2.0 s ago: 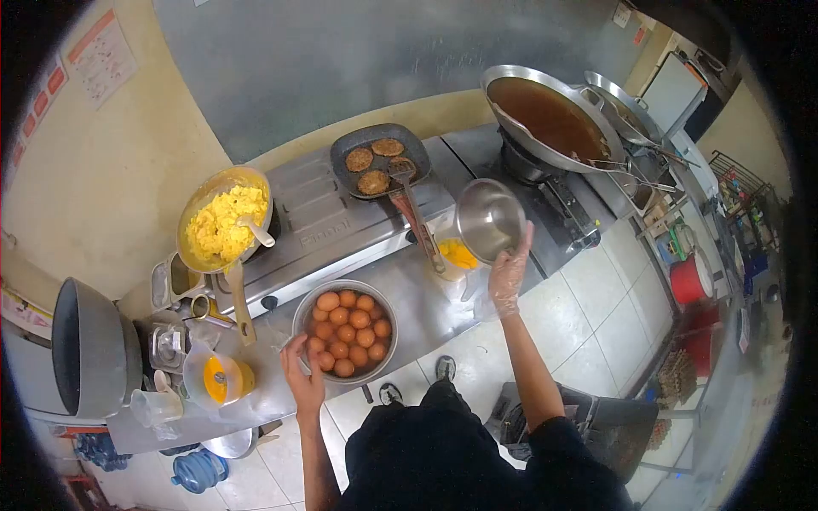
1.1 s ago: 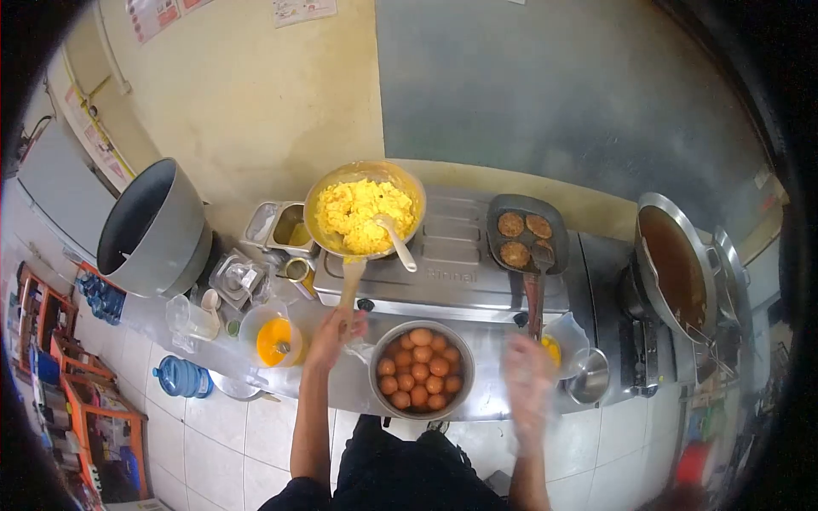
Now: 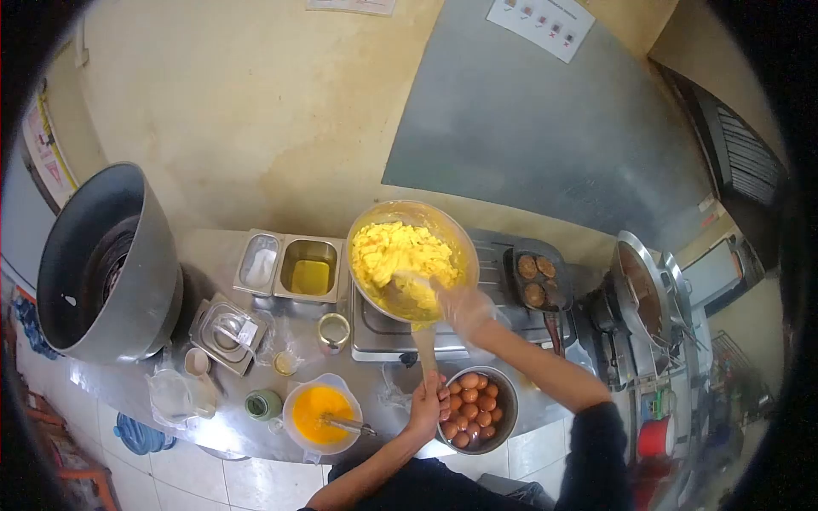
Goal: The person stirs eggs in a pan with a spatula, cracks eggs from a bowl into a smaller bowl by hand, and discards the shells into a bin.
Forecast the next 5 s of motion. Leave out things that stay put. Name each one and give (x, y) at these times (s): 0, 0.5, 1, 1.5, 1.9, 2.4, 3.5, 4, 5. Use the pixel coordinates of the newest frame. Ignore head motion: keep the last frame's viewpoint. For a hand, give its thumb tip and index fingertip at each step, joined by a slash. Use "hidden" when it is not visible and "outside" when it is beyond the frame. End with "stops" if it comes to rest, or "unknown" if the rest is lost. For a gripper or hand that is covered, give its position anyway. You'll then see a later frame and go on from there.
cream spatula: (423, 281) (449, 280) (434, 266) (461, 269) (444, 235) (465, 280) (449, 300) (447, 317) (424, 262)
right hand: (447, 300)/(444, 288) (475, 302)/(476, 297) (467, 282)/(471, 278) (489, 283)/(494, 287) (475, 248)/(472, 240) (517, 285)/(495, 275) (484, 319)/(479, 312) (481, 321)/(487, 321) (442, 277)/(442, 276)

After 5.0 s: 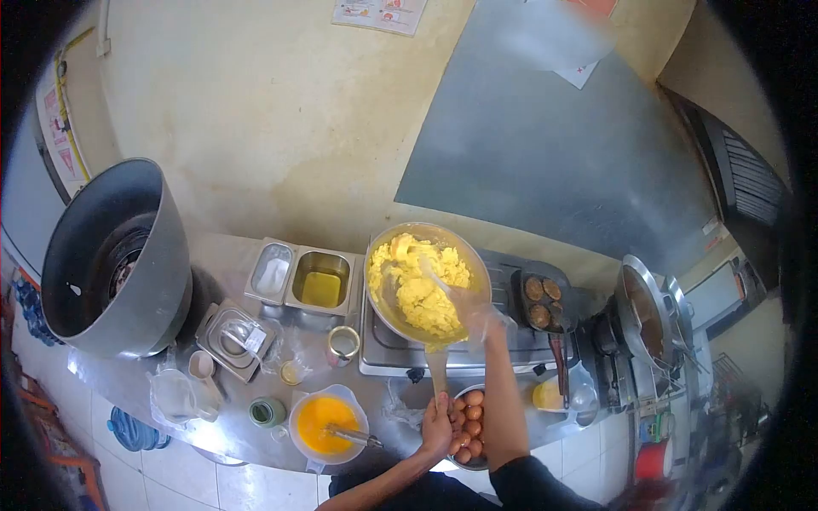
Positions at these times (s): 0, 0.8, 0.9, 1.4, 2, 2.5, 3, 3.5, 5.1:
small steel bowl: (584, 405) (584, 405) (584, 405) (584, 405) (584, 405) (584, 405) (584, 405) (584, 405) (559, 455)
cream spatula: (437, 280) (444, 292) (449, 304) (467, 336) (472, 269) (456, 298) (425, 286) (453, 312) (463, 332)
left hand: (443, 393)/(453, 404) (432, 391)/(453, 399) (422, 384)/(448, 390) (414, 373)/(408, 376) (434, 393)/(451, 393) (436, 392)/(450, 396) (437, 392)/(450, 399) (437, 392)/(448, 398) (510, 431)/(513, 414)
right hand: (454, 295)/(454, 294) (471, 309)/(473, 304) (475, 314)/(482, 310) (498, 349)/(506, 345) (492, 279)/(496, 278) (506, 301)/(489, 292) (442, 303)/(440, 300) (470, 348)/(473, 333) (544, 479)/(553, 474)

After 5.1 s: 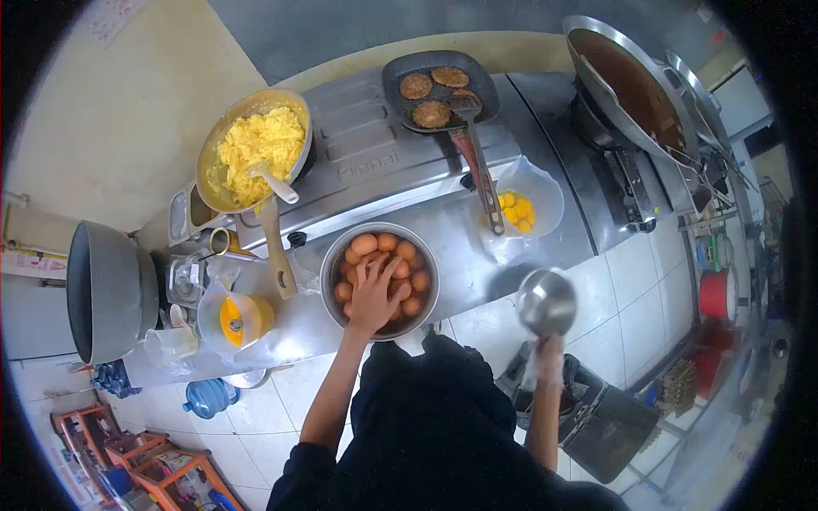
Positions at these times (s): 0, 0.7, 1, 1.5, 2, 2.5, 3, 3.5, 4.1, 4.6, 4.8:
small steel bowl: (546, 303) (478, 281) stops
brown egg: hidden hidden (399, 286) (382, 275) (428, 273) (486, 273) (481, 250) (464, 246) (511, 295) (581, 393) hidden
brown egg: hidden (356, 293) (354, 292) (369, 283) (398, 282) (415, 268) (430, 257) (444, 246) (485, 280) (431, 298) (390, 280)
left hand: (403, 284)/(397, 258) (350, 289)/(357, 280) (343, 285)/(354, 280) (348, 267)/(376, 261) (419, 282)/(416, 257) (481, 281)/(475, 266) (481, 255)/(477, 244) (463, 251)/(455, 240) (502, 293)/(500, 279) (444, 308)/(450, 293) (399, 285)/(401, 271)
right hand: (533, 339)/(545, 331) (407, 301)/(401, 286) (404, 297)/(398, 281) (375, 287)/(387, 256) (440, 277)/(427, 265) (487, 285)/(489, 255) (497, 275)/(496, 259) (478, 294)/(483, 292) (522, 300)/(509, 291) (576, 414)/(582, 409) (577, 412)/(581, 412)

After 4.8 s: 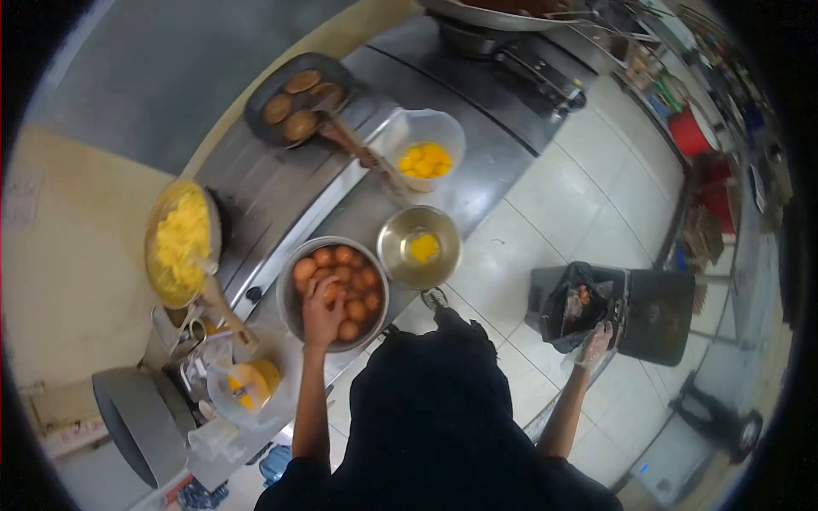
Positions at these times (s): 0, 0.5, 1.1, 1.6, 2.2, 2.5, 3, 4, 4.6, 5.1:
brown egg: hidden hidden hidden hidden hidden (331, 289) (303, 319) (429, 245) (423, 233) (536, 272)
brown egg: hidden hidden hidden hidden hidden (301, 322) (312, 316) (408, 250) (401, 238) (379, 280)
left hand: (341, 293)/(336, 279) (504, 323)/(509, 294) (585, 301)/(586, 298) (546, 349)/(558, 330) (334, 314)/(312, 300) (303, 320)/(297, 315) (283, 312)/(315, 292) (430, 262)/(416, 240) (417, 251)/(407, 226) (405, 286)/(390, 275)
right hand: (597, 319)/(603, 316) (547, 262)/(540, 260) (590, 363)/(602, 364) (612, 332)/(618, 331) (353, 305)/(333, 294) (346, 307)/(325, 293) (314, 329)/(294, 305) (437, 260)/(424, 231) (436, 246)/(423, 221) (525, 276)/(533, 262)

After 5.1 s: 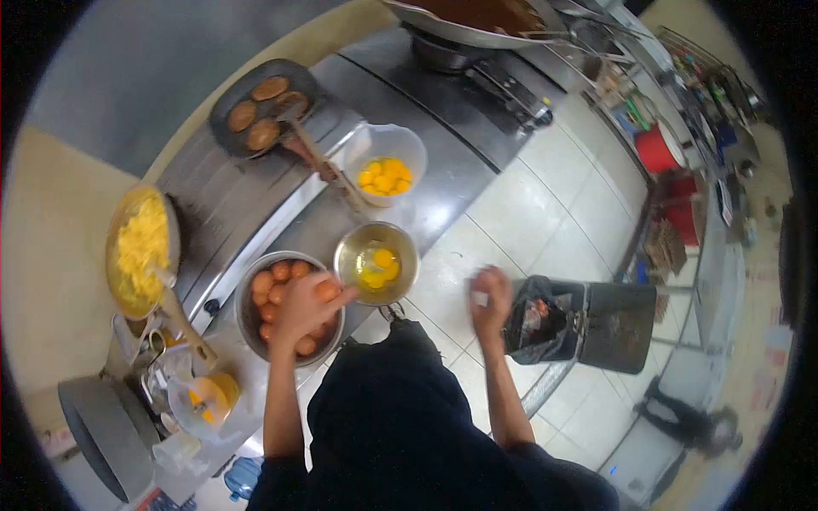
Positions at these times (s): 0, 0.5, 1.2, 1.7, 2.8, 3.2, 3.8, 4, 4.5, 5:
brown egg: (327, 291) (296, 308) (261, 327) (292, 304) hidden hidden hidden hidden hidden hidden
brown egg: hidden hidden (283, 320) (297, 300) (385, 259) (389, 260) (401, 255) (418, 275) (386, 286) (348, 299)
brown egg: hidden hidden hidden hidden (359, 259) (365, 259) (350, 246) (400, 255) hidden hidden
left hand: (352, 297)/(338, 287) (295, 304)/(278, 285) (280, 319)/(278, 310) (263, 294)/(293, 276) (363, 262)/(356, 247) (371, 272)/(364, 244) (363, 257)/(358, 235) (404, 265)/(394, 243) (324, 299)/(315, 277) (301, 294)/(305, 281)
right hand: (475, 288)/(483, 273) (498, 293)/(517, 274) (293, 330)/(275, 310) (306, 317)/(304, 285) (371, 272)/(365, 243) (378, 271)/(365, 247) (388, 260)/(378, 237) (396, 274)/(403, 244) (549, 317)/(555, 321) (344, 311)/(356, 280)

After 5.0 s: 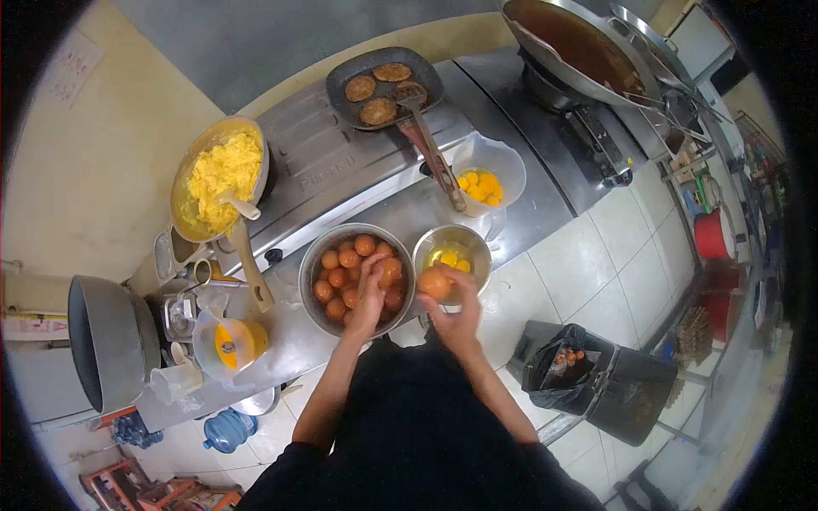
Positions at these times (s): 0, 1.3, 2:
brown egg: (435, 284) (471, 256) (587, 327)
brown egg: (387, 272) (448, 246) (575, 342)
left hand: (383, 268)/(388, 258) (446, 255)/(451, 228) (443, 284)/(442, 268)
right hand: (426, 294)/(449, 268) (457, 258)/(457, 234) (573, 324)/(589, 329)

